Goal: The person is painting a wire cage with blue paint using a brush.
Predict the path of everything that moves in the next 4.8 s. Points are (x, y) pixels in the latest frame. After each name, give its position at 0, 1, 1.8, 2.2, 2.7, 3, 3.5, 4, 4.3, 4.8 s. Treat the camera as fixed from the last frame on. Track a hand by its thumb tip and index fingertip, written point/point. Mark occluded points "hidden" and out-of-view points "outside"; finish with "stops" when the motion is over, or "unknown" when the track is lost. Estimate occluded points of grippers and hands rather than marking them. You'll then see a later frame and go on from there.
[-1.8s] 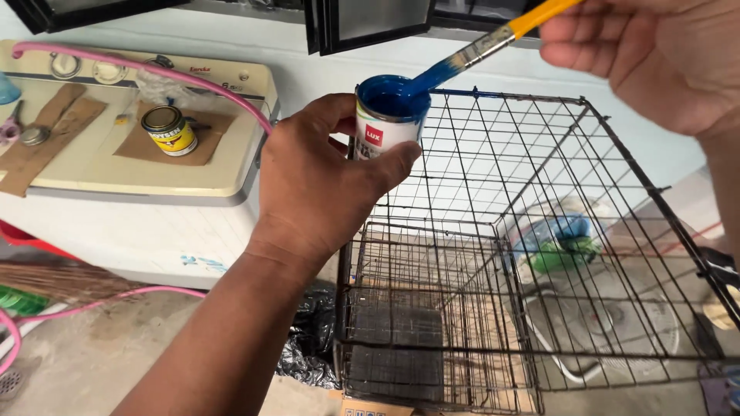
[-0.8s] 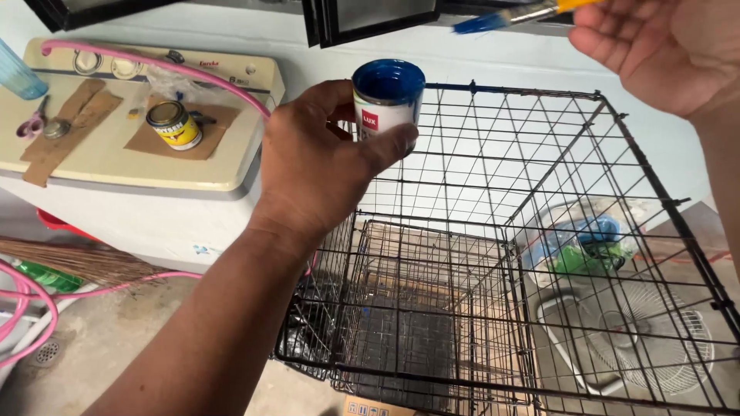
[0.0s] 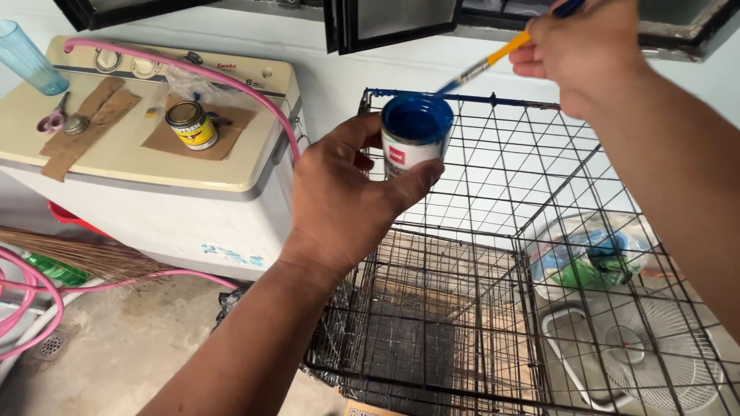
small white can of blue paint: (415, 136) (412, 139) (419, 122) (423, 130) stops
yellow-handled paintbrush: (490, 60) (516, 49) (502, 73) (517, 68) (531, 54) (533, 53) (539, 58) (538, 64) (561, 68) (547, 63)
left hand: (437, 168)/(405, 130) (436, 168)/(401, 141) (437, 150)/(416, 124) (437, 161)/(419, 129) stops
right hand: (538, 22)/(555, 12) (562, 11)/outside (541, 42)/(570, 18) (557, 35)/(582, 14) (577, 27)/(597, 1) (581, 21)/outside (567, 22)/outside (581, 26)/(607, 2) (601, 34)/(628, 3) (590, 34)/(617, 2)

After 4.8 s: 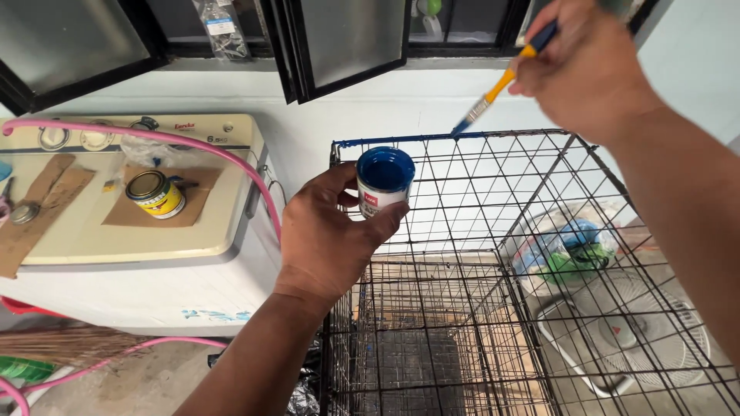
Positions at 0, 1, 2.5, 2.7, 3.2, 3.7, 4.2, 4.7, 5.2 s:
yellow-handled paintbrush: (490, 97) (366, 102) (365, 99) (359, 113) (363, 98) (429, 99) (443, 99) (508, 97) (483, 86)
right hand: (523, 69)/(541, 39) (388, 73)/(394, 61) (386, 62)/(383, 57) (378, 74)/(379, 61) (383, 66)/(383, 55) (448, 66)/(454, 48) (480, 69)/(491, 58) (538, 62)/(551, 49) (513, 54)/(518, 38)

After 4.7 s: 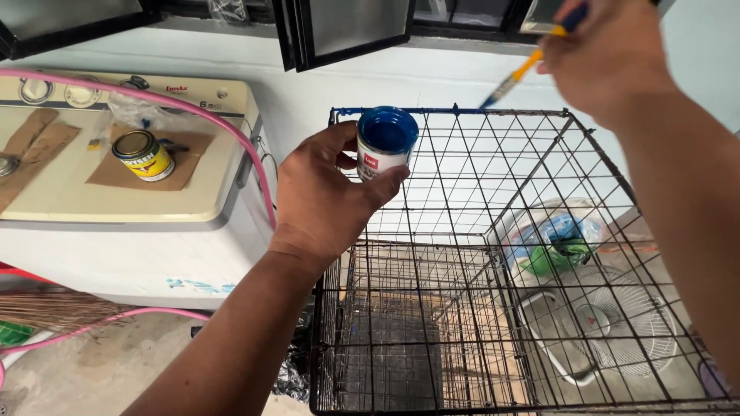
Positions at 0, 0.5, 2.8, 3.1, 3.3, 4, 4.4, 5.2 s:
small white can of blue paint: (385, 144) (385, 142) (476, 118) (469, 123) (465, 125) (463, 125) (464, 127) (470, 127)
yellow-handled paintbrush: (517, 75) (492, 61) hidden (545, 47) (546, 54) (573, 37) (531, 78) (549, 65)
left hand: (402, 173)/(375, 136) (404, 169)/(377, 135) (494, 148)/(467, 131) (489, 149)/(464, 133) (483, 150)/(461, 132) (484, 151)/(455, 131) (485, 151)/(458, 135) (491, 156)/(462, 139)
right hand: (550, 40)/(564, 26) (526, 29)/(532, 12) unknown

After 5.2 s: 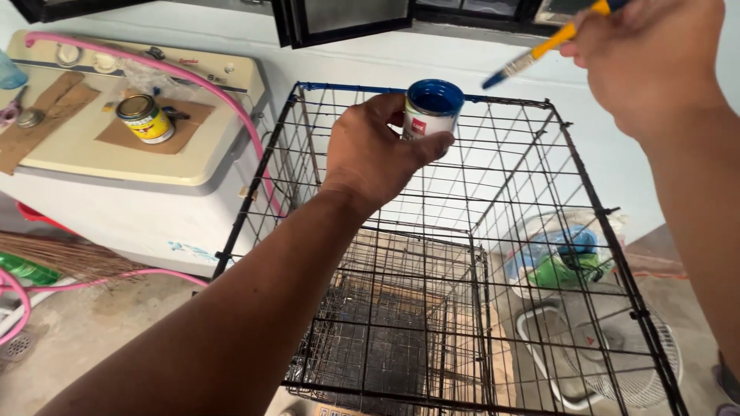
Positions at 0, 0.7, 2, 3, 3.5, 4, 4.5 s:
yellow-handled paintbrush: (534, 54) (539, 75) (577, 78) (606, 63) (585, 74) (574, 61) (549, 73)
right hand: (593, 21)/(597, 41) (588, 52)/(619, 18) (644, 33)/(651, 28) (658, 37)/(648, 42) (636, 42)/(649, 43) (603, 39)/(611, 38) (602, 31)/(613, 25)

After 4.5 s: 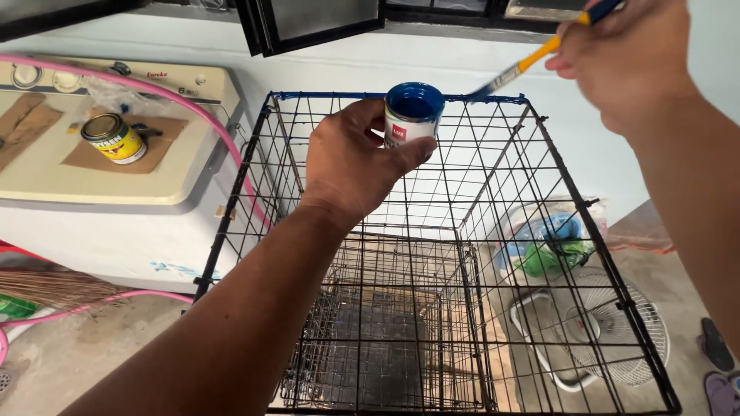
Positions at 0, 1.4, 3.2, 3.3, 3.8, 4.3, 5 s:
yellow-handled paintbrush: (521, 67) (600, 68) (519, 27) (519, 40) (534, 45) (526, 53) (550, 50)
right hand: (569, 24)/(580, 17) (680, 35)/(674, 41) outside/(587, 17) outside/(586, 17) outside/(591, 28) (593, 22)/(592, 26) (601, 11)/(602, 17)

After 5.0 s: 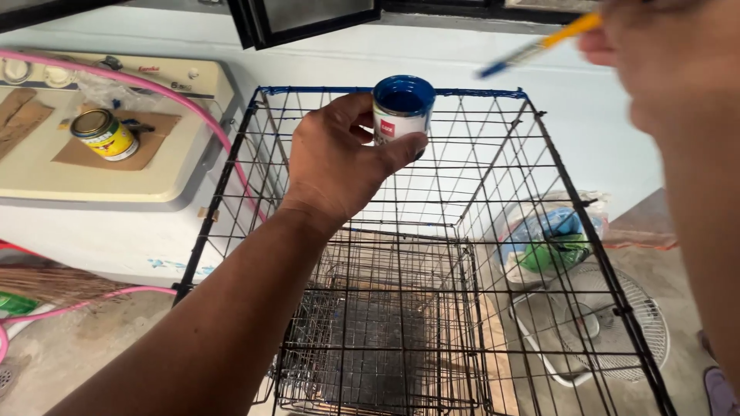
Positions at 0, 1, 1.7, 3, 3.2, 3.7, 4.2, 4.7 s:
small white can of blue paint: (402, 112) (304, 138) (310, 153) (291, 151) (277, 138) (200, 147) (151, 196) (159, 200)
yellow-handled paintbrush: (545, 43) (468, 68) (513, 67) (593, 48) (557, 68) (436, 64) (409, 58) (417, 28)
left hand: (424, 143)/(400, 121) (323, 171)/(308, 141) (331, 182)/(322, 155) (313, 180)/(302, 156) (298, 170)/(260, 179) (230, 188)/(214, 170) (184, 232)/(157, 199) (192, 240)/(168, 205)
right hand: (596, 2)/(597, 8) (513, 31)/(539, 10) (566, 24)/(590, 12) (662, 2)/(652, 19) (618, 30)/(614, 46) (477, 7)/(478, 18) (452, 12)/(453, 27) (421, 4)/(419, 18)

